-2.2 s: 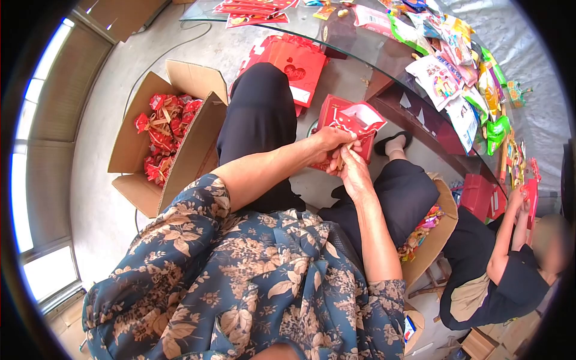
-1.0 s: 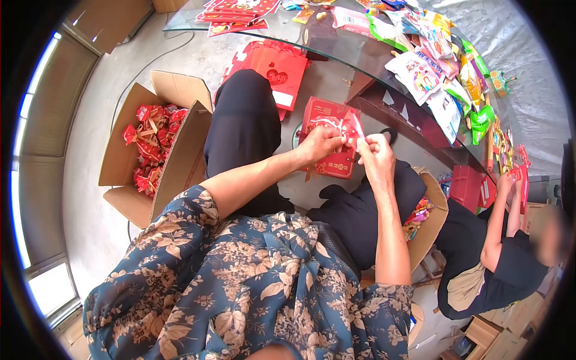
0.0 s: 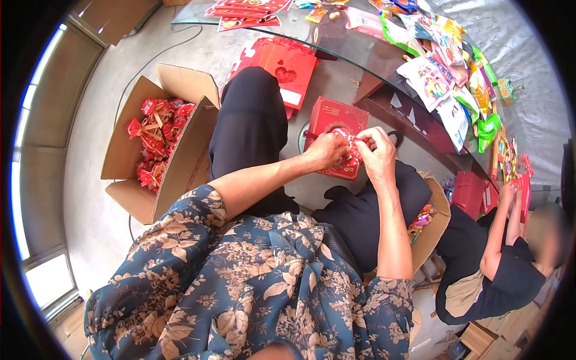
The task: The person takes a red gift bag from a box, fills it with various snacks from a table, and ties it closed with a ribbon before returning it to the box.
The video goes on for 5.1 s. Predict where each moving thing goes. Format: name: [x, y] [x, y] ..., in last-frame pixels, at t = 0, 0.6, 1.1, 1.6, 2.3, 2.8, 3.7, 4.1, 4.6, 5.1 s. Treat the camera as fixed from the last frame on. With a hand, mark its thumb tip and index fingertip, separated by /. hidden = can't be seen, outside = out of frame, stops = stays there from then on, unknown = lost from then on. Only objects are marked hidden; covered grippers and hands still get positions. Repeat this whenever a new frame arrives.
filled red gift bag with gold ribbon: [344, 148] [335, 131] [334, 131] [335, 125] [339, 133] [339, 143] [345, 148] [347, 148] [355, 152] [353, 151]
left hand: [348, 149]/[343, 153] [340, 128]/[344, 136] [339, 126]/[348, 133] [343, 124]/[347, 127] [347, 133]/[351, 136] [345, 144]/[347, 147] [352, 144]/[355, 149] [347, 151]/[344, 156] [352, 159]/[353, 154] [354, 149]/[354, 149]
right hand: [356, 142]/[361, 132] [356, 142]/[358, 140] [341, 136]/[337, 134] [338, 151]/[333, 152] [330, 169]/[329, 172] [356, 167]/[361, 159] [356, 155]/[349, 158] [350, 164]/[348, 163] [356, 166]/[357, 162] [372, 150]/[364, 144]

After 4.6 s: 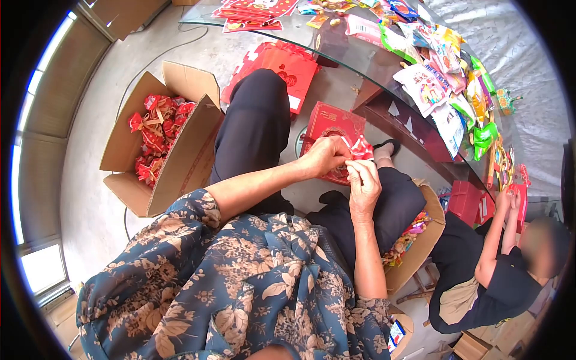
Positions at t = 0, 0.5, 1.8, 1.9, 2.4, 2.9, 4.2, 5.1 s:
filled red gift bag with gold ribbon: [349, 155] [347, 153] [337, 152] [336, 151] [341, 153] stops
left hand: [346, 161]/[347, 156] [348, 152]/[349, 152] [339, 148]/[344, 149] [339, 148]/[343, 150] [341, 153]/[342, 147] [342, 151]/[343, 152] [344, 155]/[344, 151] [348, 150]/[346, 156]
right hand: [350, 168]/[350, 164] [366, 153]/[358, 147] [344, 155]/[345, 146] [341, 155]/[343, 146] [345, 156]/[346, 149] [348, 156]/[352, 157] [347, 159]/[348, 156] [349, 157]/[354, 158]

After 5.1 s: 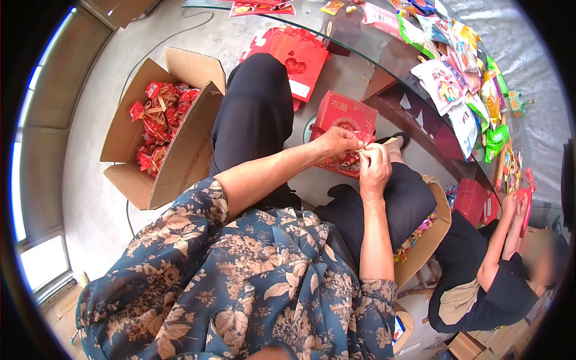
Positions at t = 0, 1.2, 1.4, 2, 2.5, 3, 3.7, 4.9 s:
left hand: [361, 144]/[358, 150] [348, 130]/[345, 133] [346, 130]/[344, 133] [349, 138]/[346, 137] [348, 138]/[347, 137] [348, 141]/[346, 140] [349, 139]/[348, 139] [349, 136]/[347, 137]
right hand: [362, 152]/[367, 154] [353, 159]/[358, 163] [354, 164]/[355, 170] [367, 157]/[365, 159] [354, 166]/[362, 161] [355, 171]/[359, 167] [363, 162]/[364, 164] [365, 162]/[367, 166]

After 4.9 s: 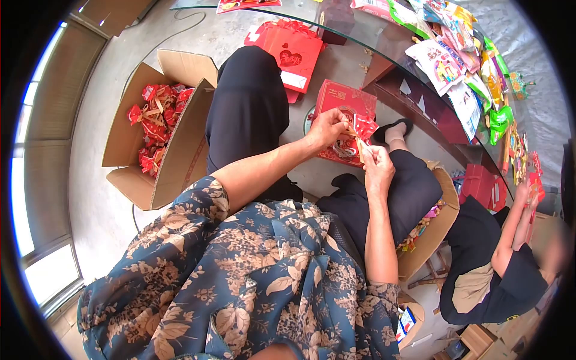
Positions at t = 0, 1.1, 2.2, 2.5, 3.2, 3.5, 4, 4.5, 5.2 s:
left hand: [347, 123]/[346, 124] [351, 141]/[347, 144] [351, 144]/[353, 145] [353, 145]/[353, 145] [348, 146]/[354, 144] [350, 144]/[355, 143] [358, 145]/[356, 146] [358, 145]/[357, 147] [358, 148]/[347, 149]
right hand: [366, 149]/[368, 152] [360, 152]/[360, 154] [365, 150]/[365, 155] [364, 151]/[369, 151] [365, 150]/[369, 160] [349, 157]/[353, 164] [351, 156]/[354, 162] [353, 155]/[355, 160] [338, 167]/[340, 170]

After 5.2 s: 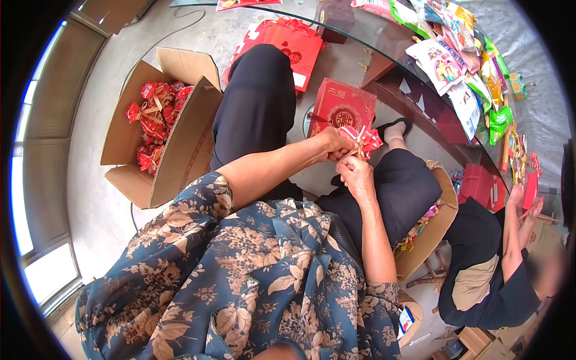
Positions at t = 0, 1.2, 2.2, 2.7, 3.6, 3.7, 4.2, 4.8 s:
filled red gift bag with gold ribbon: [355, 144] [356, 140] [351, 140] [354, 144] [125, 21] [104, 51] [140, 77] [158, 87]
left hand: [358, 146]/[347, 148] [355, 135]/[352, 133] [347, 122]/[344, 122] [349, 146]/[354, 129] [129, 20]/[117, 18] [105, 50]/[99, 49] [141, 74]/[134, 75] [155, 86]/[150, 88]
right hand: [338, 165]/[340, 169] [361, 154]/[365, 159] [364, 157]/[367, 162] [358, 159]/[363, 164] [367, 145]/[361, 154] [360, 145]/[355, 153] [350, 150]/[347, 158] [342, 154]/[340, 160]

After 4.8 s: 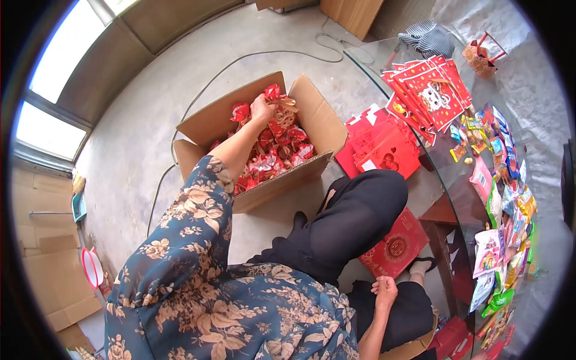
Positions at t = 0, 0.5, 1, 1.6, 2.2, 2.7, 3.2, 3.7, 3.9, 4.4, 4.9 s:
flat red gift bag with lion print: [434, 95] [434, 95] [437, 95] [455, 142] [411, 273] [410, 283] [408, 280] [407, 281] stops
left hand: [277, 104]/[270, 100] [290, 87]/[288, 76] [437, 127]/[442, 121] [466, 170]/[472, 168] [401, 277]/[409, 275] [428, 273]/[440, 271] [426, 269]/[438, 266] stops
right hand: [383, 277]/[378, 279] [382, 279]/[378, 281] [385, 282]/[380, 284] [399, 277]/[392, 275] [431, 285]/[430, 276] [426, 287]/[426, 276] stops

